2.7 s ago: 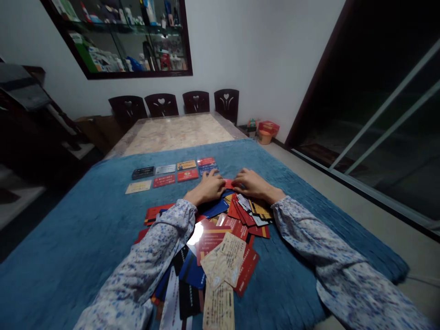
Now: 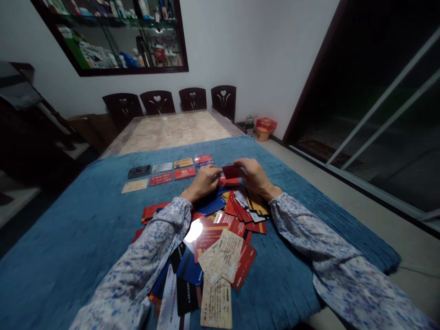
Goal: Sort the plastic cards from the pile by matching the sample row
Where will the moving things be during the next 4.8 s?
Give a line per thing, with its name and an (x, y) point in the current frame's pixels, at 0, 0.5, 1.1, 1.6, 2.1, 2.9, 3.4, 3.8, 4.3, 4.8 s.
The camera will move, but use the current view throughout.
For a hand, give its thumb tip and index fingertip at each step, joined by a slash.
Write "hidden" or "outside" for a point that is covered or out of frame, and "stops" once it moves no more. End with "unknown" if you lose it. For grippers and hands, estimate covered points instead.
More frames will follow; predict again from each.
red card with gold emblem: (232, 171) (229, 173) (226, 175) (225, 175) (225, 174) (224, 172) (217, 172) (203, 170) (186, 170) (182, 172)
left hand: (218, 176)/(224, 174) (224, 173)/(228, 173) (216, 176)/(220, 175) (213, 178)/(220, 171) (213, 179)/(218, 171) (212, 178)/(218, 166) (207, 179)/(211, 169) (195, 178)/(199, 168) (181, 179)/(184, 171) (177, 180)/(180, 170)
right hand: (234, 168)/(231, 167) (231, 172)/(224, 169) (236, 174)/(230, 172) (237, 176)/(231, 170) (237, 176)/(229, 170) (233, 179)/(228, 165) (227, 180)/(223, 167) (215, 177)/(209, 165) (203, 175)/(197, 168) (197, 176)/(192, 171)

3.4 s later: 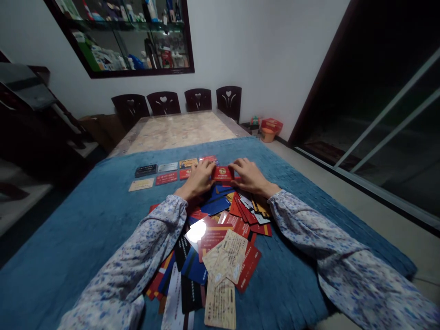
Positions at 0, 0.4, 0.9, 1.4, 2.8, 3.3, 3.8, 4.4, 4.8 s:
red card with gold emblem: (222, 172) (208, 170) (192, 170) (187, 171) stops
left hand: (212, 179)/(216, 170) (200, 178)/(204, 168) (186, 179)/(189, 171) (182, 179)/(185, 170) (181, 181)/(185, 176) (182, 181)/(184, 177) (184, 181)/(185, 175) (191, 182)/(193, 177) (200, 191)/(202, 185)
right hand: (232, 180)/(228, 167) (220, 177)/(214, 165) (207, 175)/(202, 168) (201, 175)/(197, 171) (199, 175)/(198, 174) (200, 175)/(197, 173) (199, 174)/(195, 169) (205, 174)/(203, 173) (211, 180)/(209, 180)

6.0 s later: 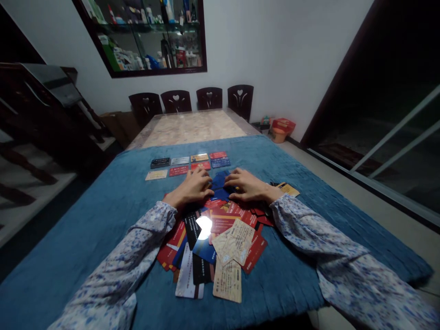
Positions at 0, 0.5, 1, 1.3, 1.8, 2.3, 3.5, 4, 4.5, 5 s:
blue card with white lettering: (221, 194) (221, 191) (222, 186) (222, 183) (222, 178) (221, 174) (219, 176) stops
left hand: (213, 193)/(212, 187) (217, 197)/(215, 193) (215, 186)/(213, 192) (214, 181)/(212, 188) (212, 179)/(213, 185) (211, 182)/(216, 183) (208, 175)/(211, 177) (207, 179)/(212, 173) (208, 182)/(214, 175) (207, 183)/(214, 173)
right hand: (228, 198)/(222, 190) (227, 195)/(222, 191) (229, 190)/(223, 185) (231, 184)/(226, 185) (231, 180)/(228, 183) (227, 171)/(224, 171) (227, 179)/(223, 178) (230, 174)/(224, 173) (231, 175)/(224, 174) (230, 181)/(224, 171)

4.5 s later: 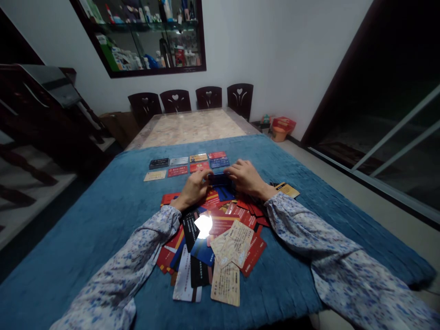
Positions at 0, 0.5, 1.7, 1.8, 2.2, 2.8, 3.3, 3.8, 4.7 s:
blue card with white lettering: (219, 179) (218, 178) (218, 179) (218, 179) (219, 177) (219, 165) stops
left hand: (206, 182)/(213, 175) (206, 183)/(213, 174) (211, 187)/(213, 173) (211, 187)/(213, 174) (211, 186)/(213, 174) (212, 173)/(213, 165) (214, 170)/(214, 164) stops
right hand: (230, 176)/(223, 174) (229, 181)/(223, 171) (229, 186)/(225, 174) (229, 186)/(226, 175) (229, 184)/(226, 173) (228, 170)/(225, 162) stops

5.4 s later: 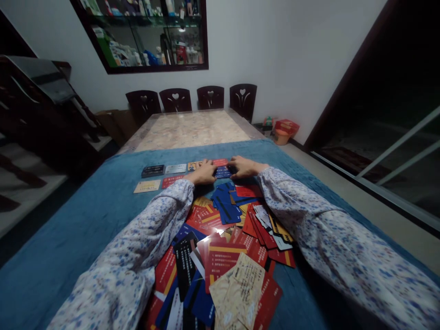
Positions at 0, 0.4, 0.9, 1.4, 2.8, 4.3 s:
blue card with white lettering: (222, 171) (222, 171) (221, 172) (222, 173) (226, 181) (226, 181)
left hand: (214, 179)/(217, 173) (215, 179)/(215, 174) (216, 179)/(213, 176) (216, 179)/(215, 174) (229, 182)/(232, 177) (244, 192)/(241, 196)
right hand: (231, 179)/(227, 169) (232, 178)/(228, 171) (232, 176)/(228, 174) (231, 177)/(227, 174) (251, 177)/(245, 173) (254, 192)/(250, 190)

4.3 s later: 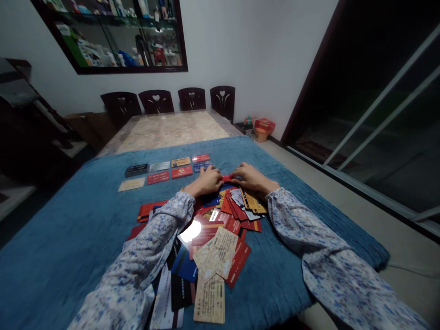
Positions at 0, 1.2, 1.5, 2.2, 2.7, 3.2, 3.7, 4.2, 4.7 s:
red card with gold emblem: (227, 179) (228, 174) (228, 173) (228, 172) (227, 171) (226, 170) (227, 174) stops
left hand: (223, 182)/(221, 186) (218, 174)/(223, 177) (221, 175)/(226, 175) (219, 174)/(224, 172) (217, 174)/(223, 172) (218, 174)/(222, 168) (217, 174)/(222, 168) (215, 177)/(220, 170) (216, 179)/(220, 169)
right hand: (231, 181)/(229, 181) (232, 170)/(230, 173) (229, 171)/(228, 174) (233, 176)/(230, 172) (233, 176)/(227, 174) (236, 171)/(230, 171) (239, 173)/(230, 171) (236, 175)/(230, 168) (234, 178)/(229, 169)

